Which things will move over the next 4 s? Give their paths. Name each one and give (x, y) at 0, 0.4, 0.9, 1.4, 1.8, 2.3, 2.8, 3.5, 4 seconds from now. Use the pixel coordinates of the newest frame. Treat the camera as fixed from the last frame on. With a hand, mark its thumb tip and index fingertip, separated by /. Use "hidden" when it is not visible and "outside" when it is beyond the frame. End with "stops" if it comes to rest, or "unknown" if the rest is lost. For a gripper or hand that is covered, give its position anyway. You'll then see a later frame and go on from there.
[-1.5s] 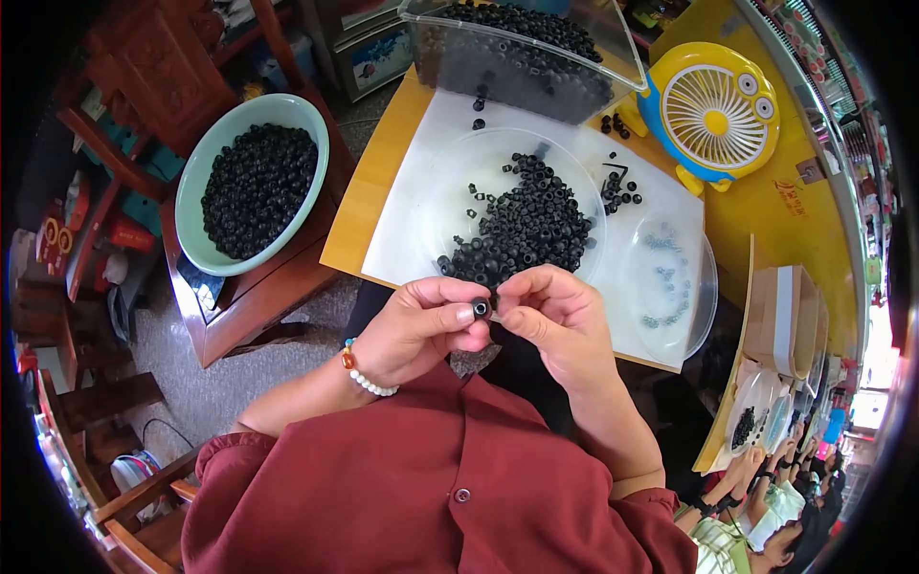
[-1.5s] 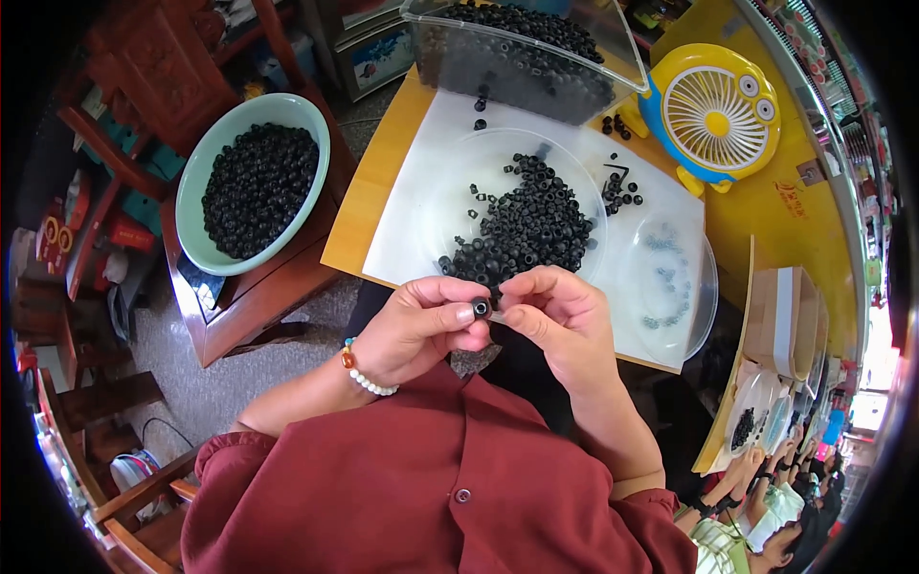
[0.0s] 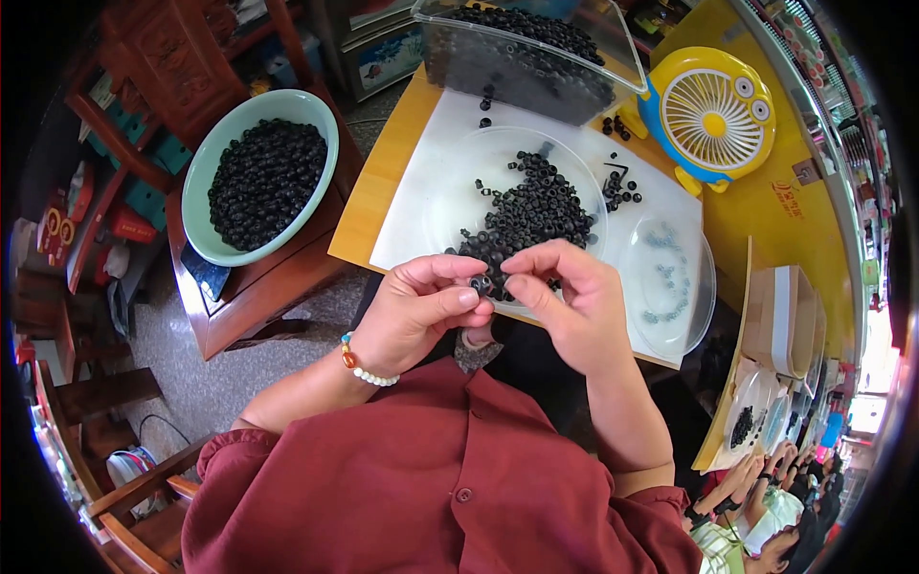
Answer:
round black plastic cap: (481, 286) (498, 308) (511, 311) (519, 319) (526, 334) (523, 338) (526, 335) (526, 361) (530, 348)
small black plastic insert: hidden hidden (547, 313) (543, 321) (541, 339) (537, 345) (540, 339) (537, 367) (537, 355)
left hand: (468, 290)/(478, 263) (488, 313)/(497, 286) (498, 316)/(514, 291) (507, 322)/(520, 298) (512, 338)/(527, 313) (512, 341)/(529, 317) (515, 339)/(531, 316) (516, 371)/(533, 353) (522, 356)/(536, 339)
right hand: (517, 274)/(517, 264) (529, 306)/(533, 307) (550, 314)/(555, 303) (557, 324)/(553, 305) (553, 341)/(555, 324) (555, 343)/(554, 334) (551, 340)/(554, 328) (544, 371)/(535, 352) (544, 358)/(537, 347)

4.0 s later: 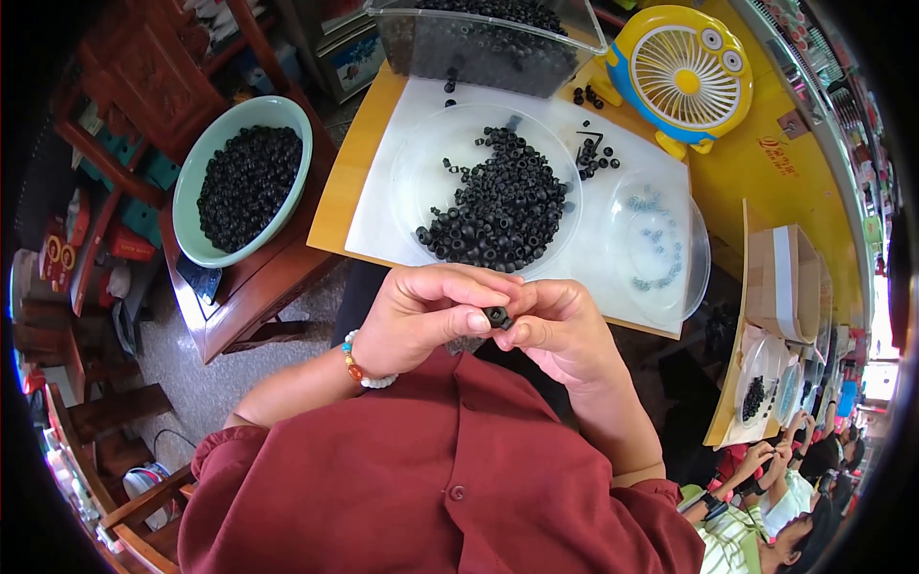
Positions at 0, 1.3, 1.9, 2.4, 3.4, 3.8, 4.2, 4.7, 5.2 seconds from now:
round black plastic cap: hidden hidden hidden (459, 213) (513, 300) (468, 330) (405, 258) (440, 255) (484, 285)
small black plastic insert: hidden hidden hidden hidden hidden hidden hidden (483, 238) (504, 300)
left hand: (489, 325)/(501, 306) (381, 164)/(385, 151) (438, 172)/(447, 170) (454, 215)/(454, 209) (508, 316)/(522, 286) (463, 336)/(474, 317) (399, 265)/(406, 239) (423, 252)/(441, 228) (469, 289)/(482, 260)
right hand: (513, 326)/(506, 316) (666, 263)/(669, 264) (665, 267)/(663, 264) (676, 267)/(678, 265) (536, 310)/(542, 292) (489, 345)/(497, 325) (454, 173)/(458, 167) (495, 234)/(496, 221) (530, 290)/(523, 283)

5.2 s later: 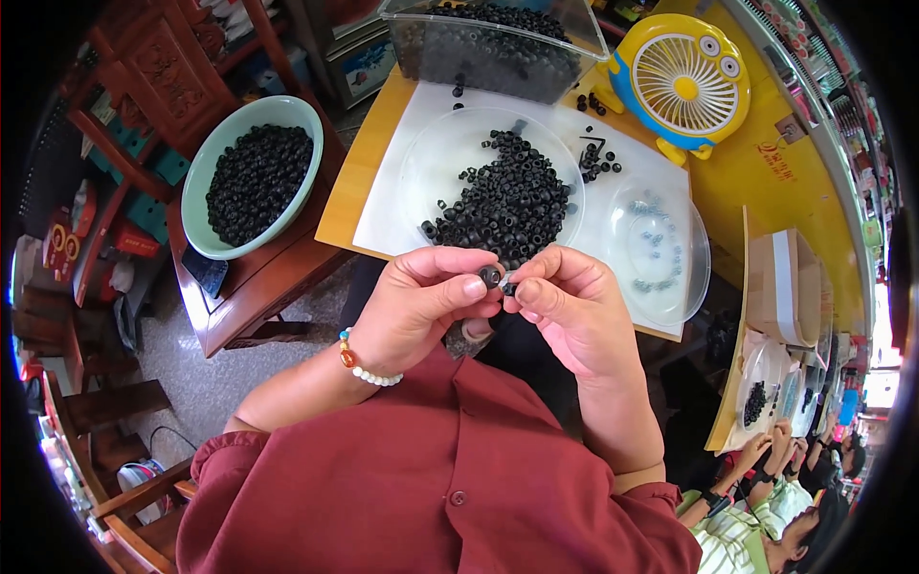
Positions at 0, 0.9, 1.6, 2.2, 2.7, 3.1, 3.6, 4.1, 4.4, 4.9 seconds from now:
round black plastic cap: (490, 276) (481, 286) (481, 293) (480, 308) (463, 290) (312, 163) hidden hidden hidden hidden
round black plastic cap: hidden hidden hidden hidden hidden hidden hidden hidden (471, 200) (509, 264)
small metal spring: hidden hidden hidden hidden hidden hidden hidden (657, 255) (598, 269) (534, 289)
left hand: (475, 279)/(489, 251) (475, 290)/(484, 270) (476, 301)/(485, 278) (479, 321)/(484, 296) (469, 300)/(474, 277) (311, 176)/(315, 158) (386, 180)/(391, 169) (447, 205)/(453, 200) (472, 211)/(472, 200) (500, 268)/(521, 242)
right hand: (535, 278)/(528, 273) (519, 275)/(519, 272) (513, 280)/(515, 282) (505, 296)/(496, 307) (491, 281)/(487, 297) (624, 247)/(623, 239) (678, 240)/(679, 238) (663, 257)/(663, 248) (605, 273)/(611, 259) (553, 295)/(552, 277)

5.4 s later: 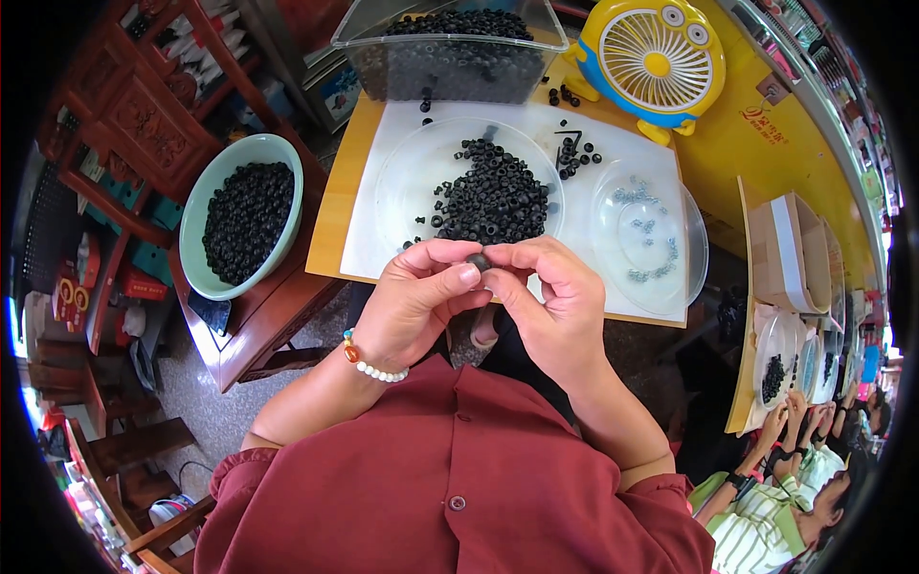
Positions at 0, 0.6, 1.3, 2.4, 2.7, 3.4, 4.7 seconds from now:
round black plastic cap: (478, 263) (474, 245) (467, 234) (501, 291) (470, 315) (390, 298) (484, 285)
left hand: (465, 263)/(473, 241) (463, 248)/(469, 229) (467, 240)/(466, 223) (486, 289)/(500, 277) (459, 305)/(480, 298) (379, 296)/(395, 291) (470, 279)/(491, 268)
right hand: (500, 270)/(501, 253) (501, 250)/(503, 240) (518, 238)/(521, 231) (510, 299)/(517, 282) (483, 327)/(496, 312) (425, 206)/(430, 209) (539, 236)/(528, 221)

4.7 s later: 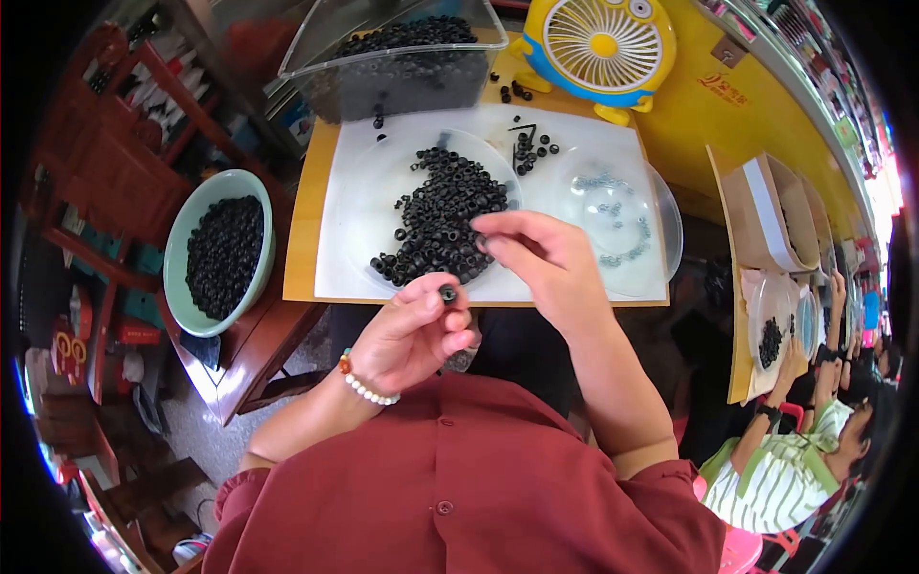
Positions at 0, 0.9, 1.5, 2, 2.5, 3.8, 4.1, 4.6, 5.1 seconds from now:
round black plastic cap: (448, 293) (485, 308) (488, 317) (491, 328) (496, 324) (503, 333) (509, 334) (508, 339) (521, 338)
small black plastic insert: (481, 240) (507, 310) (503, 324) (502, 332) (509, 326) (512, 338) (519, 341) hidden hidden
left hand: (433, 289)/(454, 276) (472, 312)/(484, 291) (477, 323)/(486, 299) (484, 333)/(494, 313) (485, 326)/(493, 304) (492, 338)/(500, 318) (495, 337)/(505, 320) (501, 345)/(508, 323) (521, 351)/(525, 332)
right hand: (497, 238)/(485, 224) (529, 303)/(514, 289) (523, 314)/(516, 310) (519, 333)/(514, 320) (527, 326)/(523, 315) (533, 334)/(527, 328) (536, 343)/(535, 334) (536, 342)/(526, 334) (541, 340)/(529, 353)

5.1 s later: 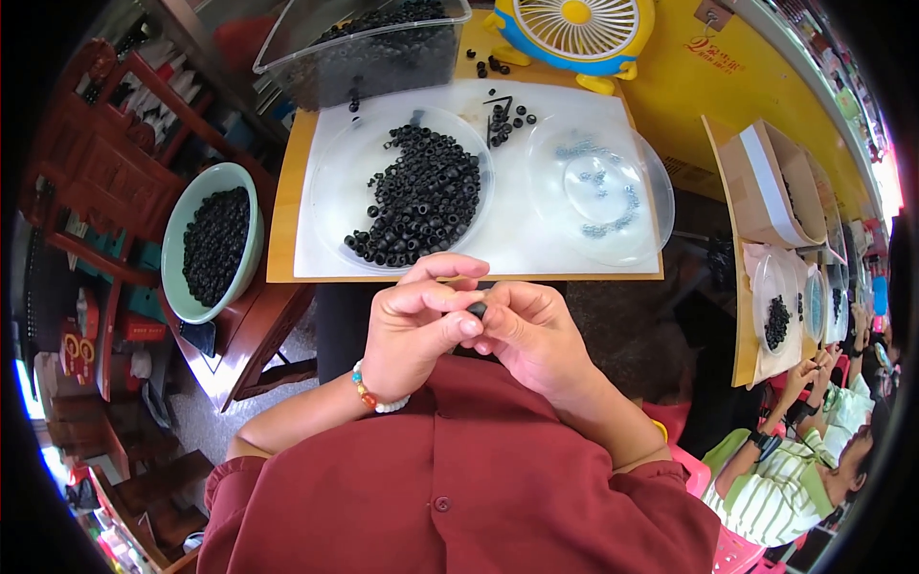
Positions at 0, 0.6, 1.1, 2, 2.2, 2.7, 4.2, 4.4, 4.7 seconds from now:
round black plastic cap: (477, 310) (463, 322) (217, 213) hidden hidden hidden hidden hidden hidden
round black plastic cap: hidden hidden hidden (356, 205) (349, 222) (371, 236) (366, 248) stops
clear plastic plate of small metal parts: (600, 188) (600, 188) (600, 188) (600, 188) (600, 188) (600, 189) (580, 212) (588, 198) (602, 191)
left hand: (478, 325)/(480, 304) (462, 327)/(466, 311) (228, 216)/(222, 201) (361, 211)/(365, 196) (356, 226)/(358, 210) (374, 242)/(376, 229) (367, 256)/(368, 242) stops
right hand: (497, 311)/(485, 326) (481, 315)/(470, 324) (466, 312)/(460, 304) (608, 197)/(607, 192) (628, 194)/(626, 189) (650, 219)/(650, 213) (661, 223)/(667, 200) (663, 224)/(673, 202) (618, 262)/(636, 228)

